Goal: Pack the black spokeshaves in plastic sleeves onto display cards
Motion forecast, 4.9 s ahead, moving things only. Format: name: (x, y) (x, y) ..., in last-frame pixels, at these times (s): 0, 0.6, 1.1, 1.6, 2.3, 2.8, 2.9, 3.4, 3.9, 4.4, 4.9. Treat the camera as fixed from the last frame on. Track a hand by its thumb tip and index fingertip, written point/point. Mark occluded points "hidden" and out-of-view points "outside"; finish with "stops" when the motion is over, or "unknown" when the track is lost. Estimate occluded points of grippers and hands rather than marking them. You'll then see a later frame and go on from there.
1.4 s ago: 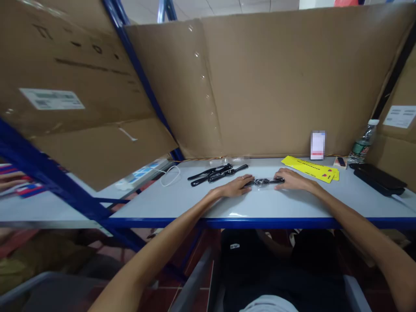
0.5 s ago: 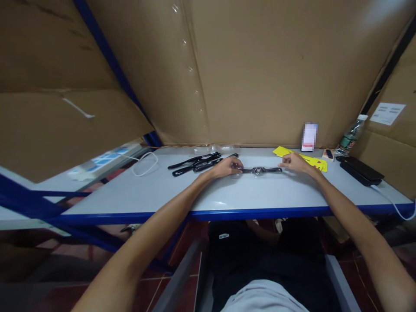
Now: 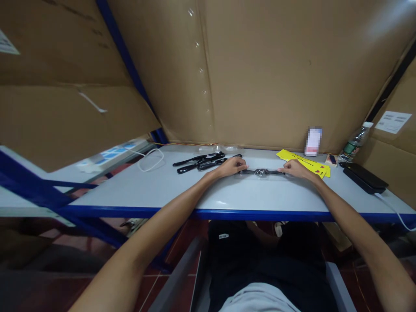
left hand: (248, 167)/(244, 171) (248, 165)/(244, 170) (247, 168)/(244, 170) (246, 174)/(248, 167) (248, 178)/(250, 172) (248, 177)/(250, 169) (248, 173)/(249, 164) (246, 168)/(246, 164) (246, 172)/(251, 165) (246, 169)/(249, 169) (247, 169)/(247, 168)
right hand: (276, 169)/(291, 172) (275, 169)/(290, 174) (276, 168)/(289, 174) (276, 167)/(279, 167) (274, 183)/(280, 177) (274, 180)/(275, 174) (273, 175)/(275, 169) (274, 169)/(273, 167) (272, 169)/(270, 174) (274, 170)/(270, 169) (275, 161)/(278, 164)

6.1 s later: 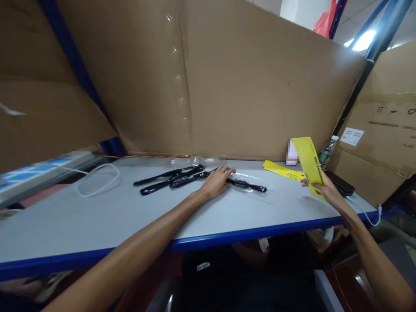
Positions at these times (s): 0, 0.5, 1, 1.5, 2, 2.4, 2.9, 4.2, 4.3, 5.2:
yellow display card with white back: (310, 166) (297, 203) (299, 205) (297, 204) (295, 204) (293, 205) (293, 205) (292, 206) (290, 206) (280, 199)
right hand: (310, 181)/(305, 172) (311, 219)/(304, 199) (314, 223)/(307, 203) (312, 223)/(304, 203) (308, 223)/(301, 203) (306, 222)/(299, 203) (307, 223)/(299, 204) (306, 223)/(297, 204) (303, 223)/(295, 204) (295, 215)/(297, 198)

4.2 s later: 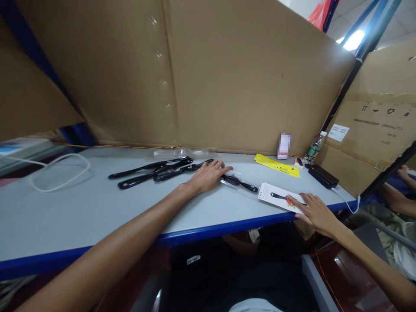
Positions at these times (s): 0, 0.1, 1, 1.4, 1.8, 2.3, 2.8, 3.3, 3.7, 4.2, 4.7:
black spokeshave in clear plastic sleeve: (232, 180) (232, 180) (235, 181) (234, 181) (236, 182) (238, 182) (229, 176) (231, 179) (222, 179) (237, 181) (252, 182)
yellow display card with white back: (282, 198) (280, 197) (271, 192) (270, 192) (272, 191) (274, 195) (265, 188) (266, 182) (257, 180) (249, 184) (255, 188)
left hand: (217, 177)/(232, 170) (218, 177)/(233, 170) (219, 178)/(233, 172) (219, 179)/(233, 171) (229, 180)/(236, 172) (235, 182)/(235, 171) (233, 181)/(232, 170) (221, 160)/(215, 158) (210, 156)/(224, 166) (228, 168)/(229, 166) (222, 184)/(229, 182)
right hand: (295, 213)/(287, 196) (292, 213)/(285, 195) (285, 206)/(287, 190) (282, 206)/(286, 190) (284, 206)/(286, 189) (288, 209)/(291, 192) (277, 200)/(281, 183) (286, 183)/(293, 183) (279, 180)/(285, 181) (270, 187)/(278, 182) (281, 198)/(275, 194)

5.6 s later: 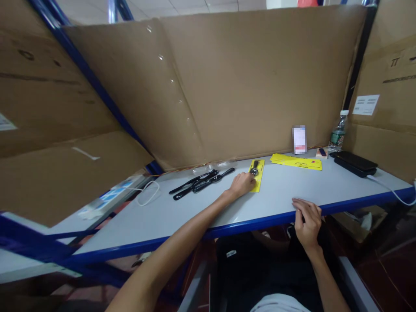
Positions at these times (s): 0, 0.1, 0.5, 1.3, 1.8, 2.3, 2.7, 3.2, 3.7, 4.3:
black spokeshave in clear plastic sleeve: (254, 172) (259, 168) (267, 166) (275, 169) stops
yellow display card with white back: (257, 176) (261, 172) (269, 170) (277, 172) stops
black spokeshave: (214, 179) (214, 179) (214, 179) (214, 179) (214, 179) (214, 179) (214, 179) (217, 177) (229, 181) (226, 182)
clear plastic sleeve: hidden hidden hidden hidden hidden hidden (221, 151) (221, 173) (233, 179) (228, 182)
left hand: (252, 181)/(251, 186) (257, 178)/(257, 181) (270, 175)/(269, 175) (256, 176)/(256, 171) unknown

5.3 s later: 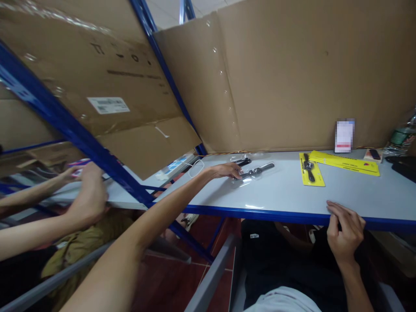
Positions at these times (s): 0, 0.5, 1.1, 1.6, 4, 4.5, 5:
black spokeshave in clear plastic sleeve: (309, 166) (309, 166) (309, 166) (309, 166) hidden (316, 162) (355, 169)
yellow display card with white back: (311, 170) (311, 170) (311, 170) (311, 170) hidden (313, 161) (359, 174)
black spokeshave: (255, 172) (261, 173) (259, 181) (258, 184) (259, 166) stops
clear plastic sleeve: (257, 172) (263, 175) (261, 182) (261, 186) (262, 167) stops
stack of yellow display cards: (344, 163) (344, 163) (344, 163) (344, 163) (307, 166) (298, 184) (298, 184)
yellow display card: hidden hidden hidden hidden (307, 165) (298, 183) (298, 183)
left hand: (242, 180)/(239, 176) (242, 179)/(243, 177) (246, 184)/(244, 183) (255, 191)/(257, 172) (259, 172)/(261, 159) stops
right hand: (334, 212)/(326, 208) (335, 212)/(325, 209) (335, 213)/(325, 208) (334, 213)/(324, 209) (322, 161)/(323, 157) (318, 168)/(321, 168) (346, 172)/(349, 167)

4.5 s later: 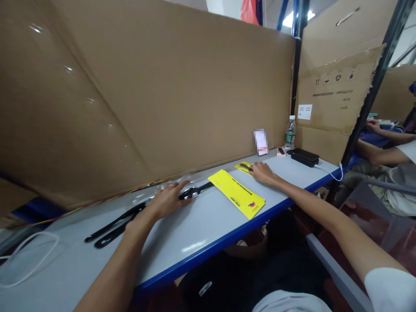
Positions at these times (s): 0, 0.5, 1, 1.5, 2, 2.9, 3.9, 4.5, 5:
black spokeshave in clear plastic sleeve: (248, 167) (275, 164) (279, 167) stops
yellow display card with white back: (246, 167) (277, 167) stops
black spokeshave: (191, 192) (193, 192) (193, 190) (221, 195) (229, 198) (229, 197) (220, 194) (221, 194) (224, 194)
clear plastic sleeve: (194, 192) (196, 192) (196, 190) (224, 196) (232, 199) (232, 198) (223, 194) stops
stack of yellow display cards: (237, 192) (237, 192) (253, 187) (267, 177) (268, 175) (259, 176) stops
yellow display card: (237, 192) (237, 192) (254, 185) (269, 176) (269, 175) (272, 172) (287, 190) (285, 190) (268, 193)
left hand: (192, 197)/(190, 182) (193, 197)/(191, 181) (193, 197)/(191, 182) (219, 203)/(221, 183) (228, 206)/(230, 184) (227, 205)/(229, 184) (212, 204)/(211, 182) (211, 202)/(209, 182) (206, 187)/(204, 182)
right hand: (251, 172)/(253, 171) (270, 168)/(271, 163) (252, 192)/(250, 187) (280, 184)/(285, 180) (279, 187)/(287, 179) (284, 180)/(287, 170) (314, 186)/(318, 180) (310, 184)/(311, 177) (294, 188)/(297, 182)

